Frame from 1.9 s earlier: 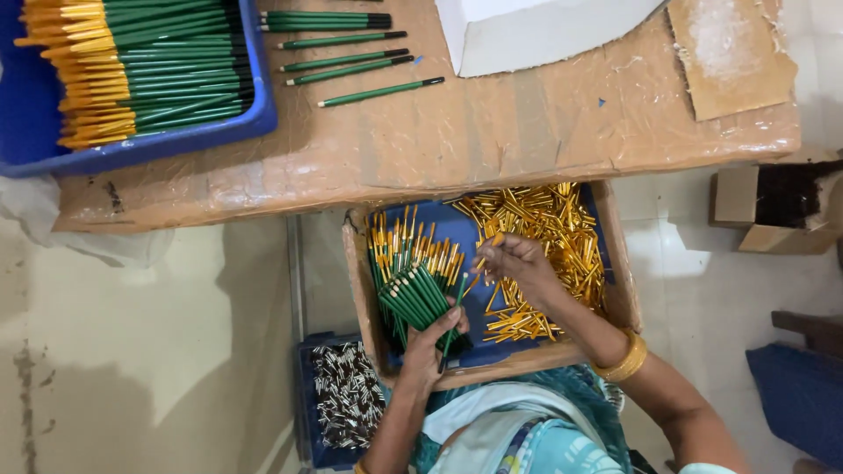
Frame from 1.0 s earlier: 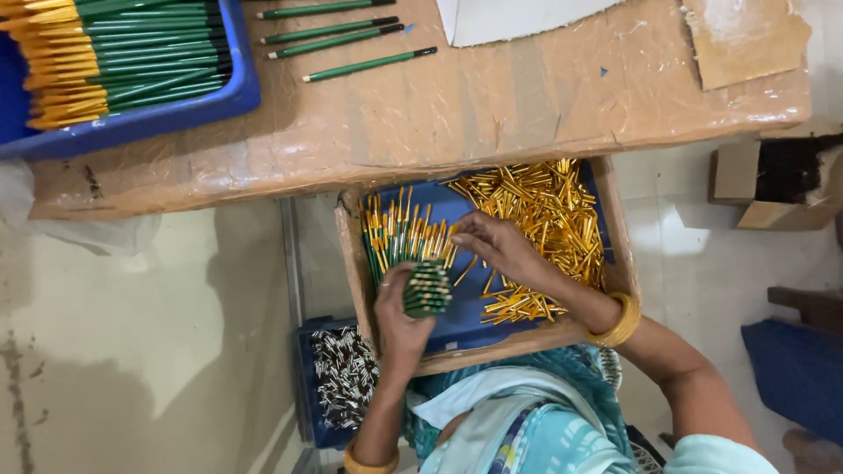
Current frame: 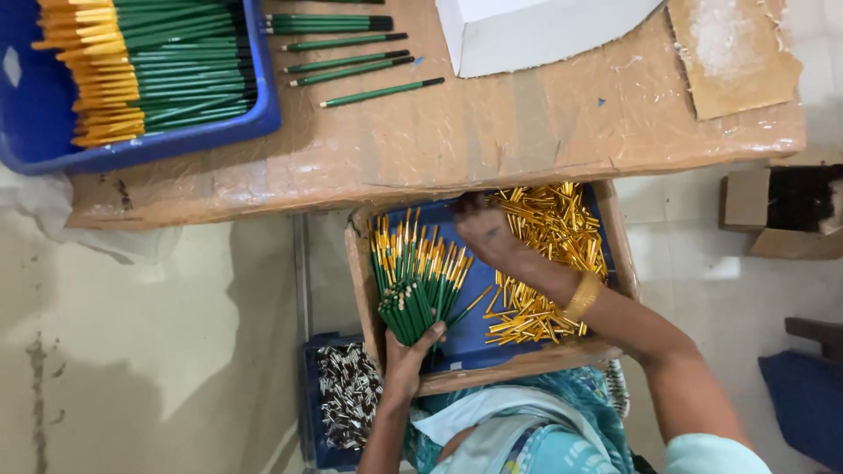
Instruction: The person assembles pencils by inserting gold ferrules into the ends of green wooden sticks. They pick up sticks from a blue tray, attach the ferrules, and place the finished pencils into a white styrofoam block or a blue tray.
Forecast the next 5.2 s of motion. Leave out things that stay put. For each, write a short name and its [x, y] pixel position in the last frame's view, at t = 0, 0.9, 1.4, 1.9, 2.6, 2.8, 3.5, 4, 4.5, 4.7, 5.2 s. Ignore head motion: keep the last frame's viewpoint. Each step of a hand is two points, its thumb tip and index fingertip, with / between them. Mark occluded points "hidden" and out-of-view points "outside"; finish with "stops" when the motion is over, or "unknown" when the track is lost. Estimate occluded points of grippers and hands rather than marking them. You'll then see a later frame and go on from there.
gold ferrule brush tip: hidden hidden hidden hidden hidden hidden hidden [460, 219] [472, 251] [472, 255] [479, 261]
left hand: [440, 325]/[431, 311] [446, 318]/[445, 306] [435, 337]/[425, 327] [437, 318]/[431, 308] [450, 311]/[441, 300] [447, 308]/[438, 301] [426, 315]/[411, 300] [428, 320]/[420, 309] [436, 319]/[435, 311] [440, 322]/[437, 313] [445, 321]/[441, 311]
right hand: [458, 225]/[457, 216] [482, 249]/[477, 254] [443, 235]/[437, 224] [465, 239]/[463, 247] [465, 258]/[463, 258] [448, 288]/[445, 281] [492, 226]/[495, 244] [466, 226]/[464, 220] [475, 245]/[469, 252] [473, 248]/[467, 257] [475, 264]/[473, 263]

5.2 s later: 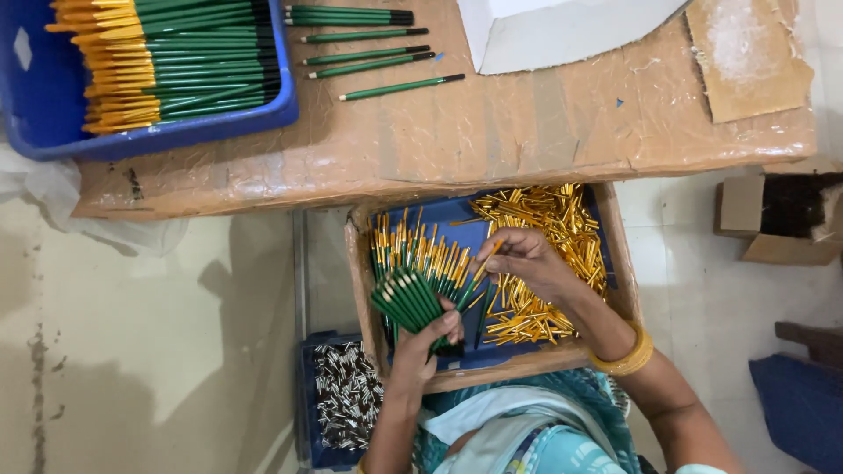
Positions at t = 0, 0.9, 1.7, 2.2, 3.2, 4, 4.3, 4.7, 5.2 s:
bundle of green sticks: [412, 303] [444, 317] [404, 301] [417, 306] [404, 319] [416, 300] [424, 302] [410, 320] [395, 298]
gold ferrule brush tip: hidden hidden [471, 233] [479, 251] hidden hidden hidden hidden hidden
left hand: [455, 316]/[450, 307] [448, 324]/[433, 299] [441, 313]/[436, 300] [457, 313]/[449, 300] [431, 328]/[422, 321] [448, 315]/[448, 307] [458, 318]/[453, 308] [435, 321]/[421, 306] [432, 307]/[422, 295]
right hand: [486, 260]/[484, 258] [475, 259]/[471, 266] [473, 235]/[468, 235] [478, 252]/[478, 259] [483, 226]/[482, 218] [494, 241]/[487, 246] [493, 254]/[488, 260] [502, 237]/[497, 223] [473, 224]/[461, 210]

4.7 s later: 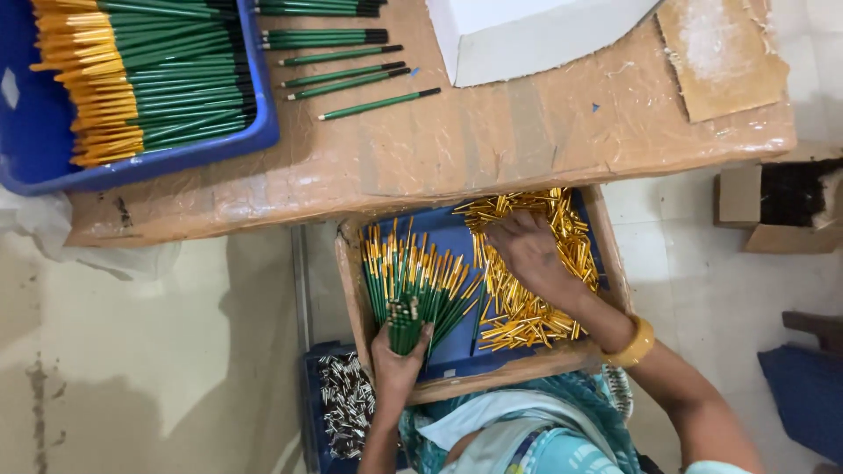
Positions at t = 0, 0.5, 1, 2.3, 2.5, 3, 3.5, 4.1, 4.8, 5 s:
bundle of green sticks: [404, 328] [389, 307] [389, 305] [394, 322] [399, 307] [418, 318] [380, 320] [401, 309] [387, 318] [388, 310]
gold ferrule brush tip: hidden hidden hidden hidden [468, 236] [462, 260] hidden hidden hidden hidden
left hand: [430, 327]/[416, 313] [426, 314]/[416, 302] [422, 314]/[413, 299] [424, 330]/[419, 325] [429, 315]/[427, 307] [439, 320]/[433, 315] [415, 321]/[411, 312] [437, 315]/[433, 307] [421, 324]/[415, 311] [423, 318]/[422, 306]
right hand: [493, 242]/[488, 228] [465, 228]/[453, 215] [441, 233]/[432, 220] [461, 230]/[458, 224] [463, 242]/[459, 241] [454, 269]/[458, 277] [446, 226]/[447, 215] [454, 268]/[450, 274] [443, 230]/[444, 223] [457, 239]/[455, 243]

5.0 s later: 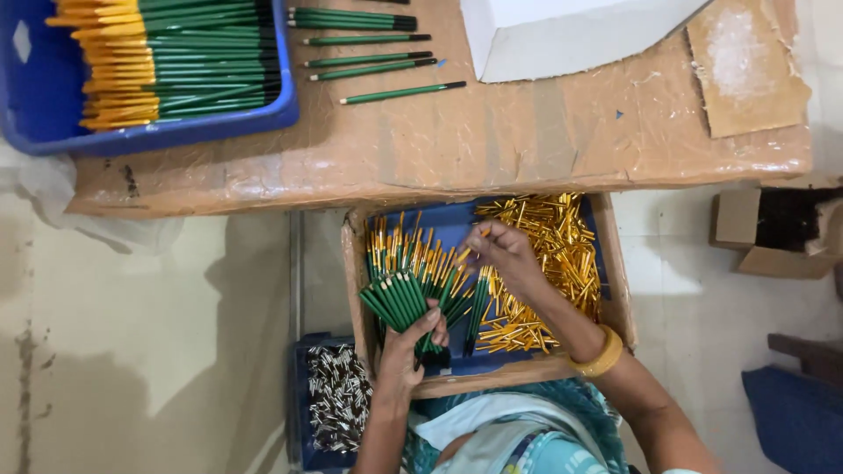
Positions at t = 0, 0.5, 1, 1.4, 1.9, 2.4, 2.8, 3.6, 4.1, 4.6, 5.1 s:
bundle of green sticks: [400, 304] [412, 304] [413, 322] [414, 317] [419, 306] [424, 327] [405, 314] [447, 327] [405, 307] [420, 299] [406, 322]
gold ferrule brush tip: hidden hidden hidden hidden hidden hidden hidden hidden [473, 222] [487, 255] hidden
left hand: [435, 315]/[434, 303] [450, 318]/[447, 308] [437, 329]/[430, 321] [441, 326]/[433, 320] [454, 325]/[447, 313] [438, 328]/[425, 316] [436, 321]/[433, 312] [442, 339]/[435, 315] [438, 319]/[431, 303] [453, 314]/[451, 305] [430, 327]/[425, 319]
right hand: [475, 238]/[472, 242] [476, 260]/[473, 264] [491, 236]/[488, 229] [481, 233]/[485, 228] [481, 255]/[474, 260] [494, 257]/[478, 251] [490, 230]/[485, 223] [479, 270]/[479, 272] [467, 233]/[472, 227] [478, 266]/[475, 271] [453, 246]/[472, 231]

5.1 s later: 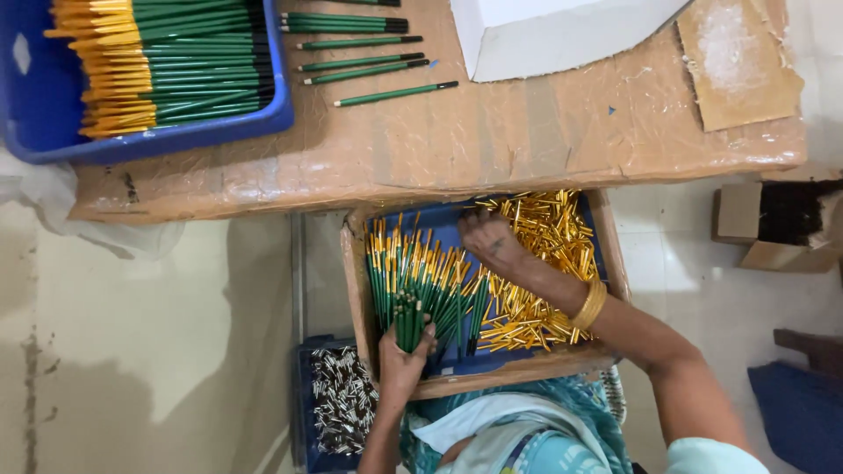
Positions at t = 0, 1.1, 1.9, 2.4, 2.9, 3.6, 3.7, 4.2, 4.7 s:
bundle of green sticks: [408, 324] [423, 322] [416, 306] [415, 325] [407, 310] [405, 304] [409, 304] [419, 311] [416, 323]
gold ferrule brush tip: hidden hidden hidden hidden hidden [471, 241] [475, 248] [483, 264] hidden
left hand: [432, 328]/[426, 320] [438, 324]/[429, 318] [449, 319]/[447, 308] [439, 327]/[433, 321] [436, 314]/[432, 304] [437, 313]/[436, 303] [440, 315]/[440, 306] [453, 318]/[452, 311] [441, 334]/[438, 330]
right hand: [453, 248]/[471, 232] [470, 259]/[466, 253] [478, 256]/[474, 263] [474, 228]/[467, 212] [474, 240]/[475, 235] [470, 244]/[471, 244] [475, 249]/[472, 254] [479, 263]/[477, 267] [485, 246]/[476, 231]

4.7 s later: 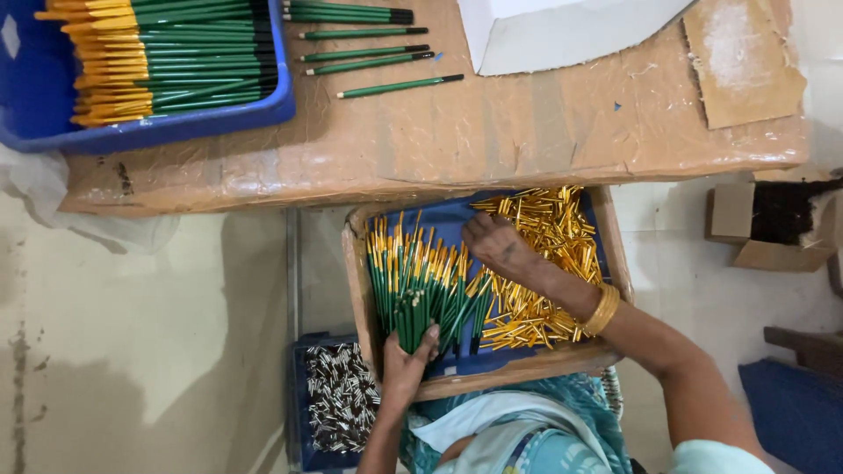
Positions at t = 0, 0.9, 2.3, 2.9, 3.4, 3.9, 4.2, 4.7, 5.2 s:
bundle of green sticks: [411, 321] [436, 322] [438, 333] [404, 311] [435, 323] [437, 324] [404, 324] [407, 304] [419, 311]
gold ferrule brush tip: hidden hidden hidden hidden hidden hidden hidden [484, 241] [484, 262]
left hand: [437, 332]/[434, 328] [450, 330]/[444, 315] [435, 344]/[429, 324] [436, 321]/[438, 306] [455, 319]/[448, 308] [438, 334]/[433, 310] [426, 331]/[423, 323] [441, 315]/[440, 299] [457, 314]/[453, 306]
right hand: [481, 244]/[472, 229] [473, 274]/[473, 281] [475, 278]/[474, 275] [476, 250]/[472, 251] [474, 267]/[472, 272] [460, 291]/[454, 295] [498, 226]/[491, 217] [479, 243]/[478, 243] [483, 259]/[479, 265]

